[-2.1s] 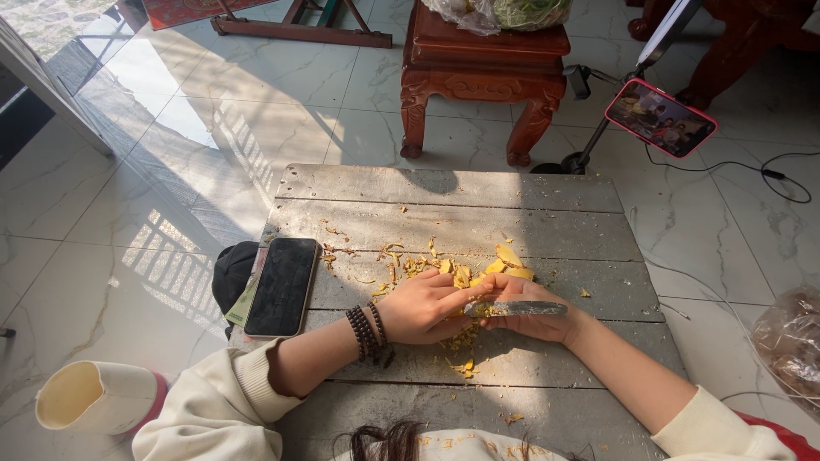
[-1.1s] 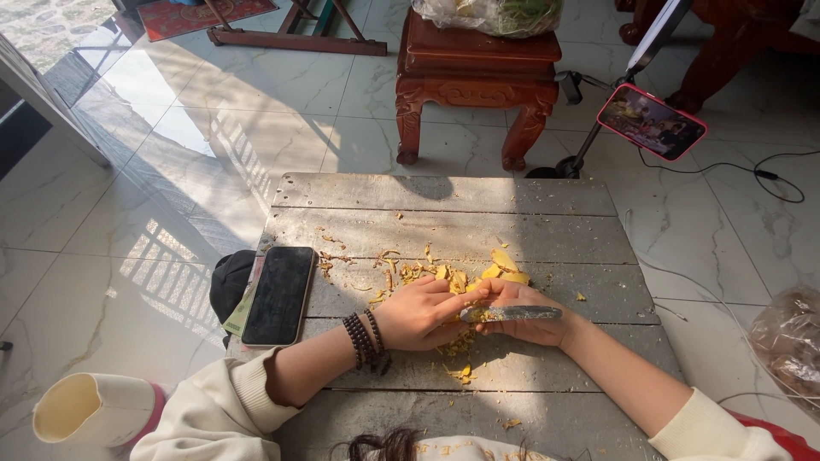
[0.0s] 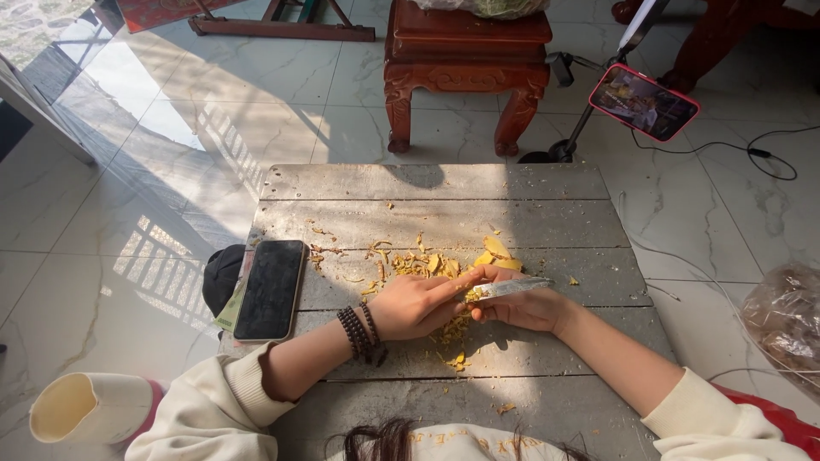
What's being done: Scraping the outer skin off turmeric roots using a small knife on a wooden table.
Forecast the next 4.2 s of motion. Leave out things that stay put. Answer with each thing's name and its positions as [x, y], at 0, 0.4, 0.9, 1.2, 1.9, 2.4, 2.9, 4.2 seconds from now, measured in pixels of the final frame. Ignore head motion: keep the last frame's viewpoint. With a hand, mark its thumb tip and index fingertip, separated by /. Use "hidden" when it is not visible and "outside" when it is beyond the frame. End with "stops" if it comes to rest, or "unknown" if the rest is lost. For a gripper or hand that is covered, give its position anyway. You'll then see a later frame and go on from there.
right hand: [484, 291]/[464, 282] [490, 288]/[468, 277] [486, 288]/[470, 278] [484, 288]/[469, 277] [486, 292]/[468, 280] [488, 288]/[470, 279] [489, 289]/[470, 281] [507, 289]/[472, 279]

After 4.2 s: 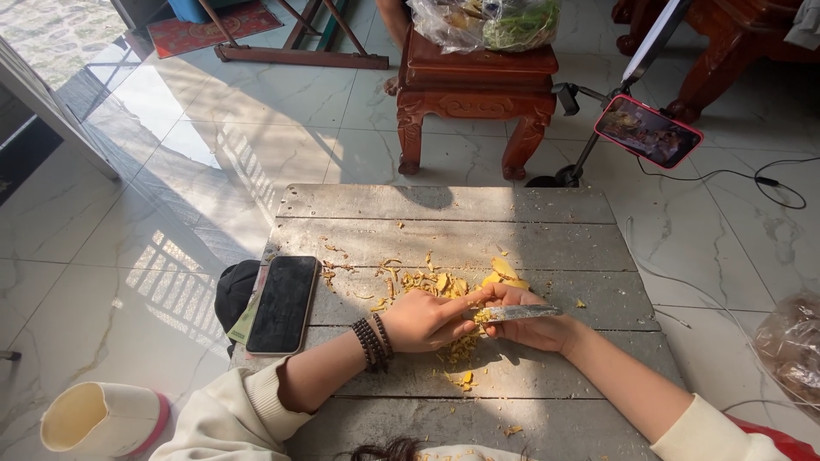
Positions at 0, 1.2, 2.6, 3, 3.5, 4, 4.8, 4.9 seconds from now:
right hand: [514, 310]/[479, 300] [493, 310]/[479, 301] [503, 308]/[476, 300] [506, 306]/[474, 300] [503, 304]/[476, 298] [496, 309]/[475, 299] [503, 310]/[474, 299] [507, 309]/[475, 300]

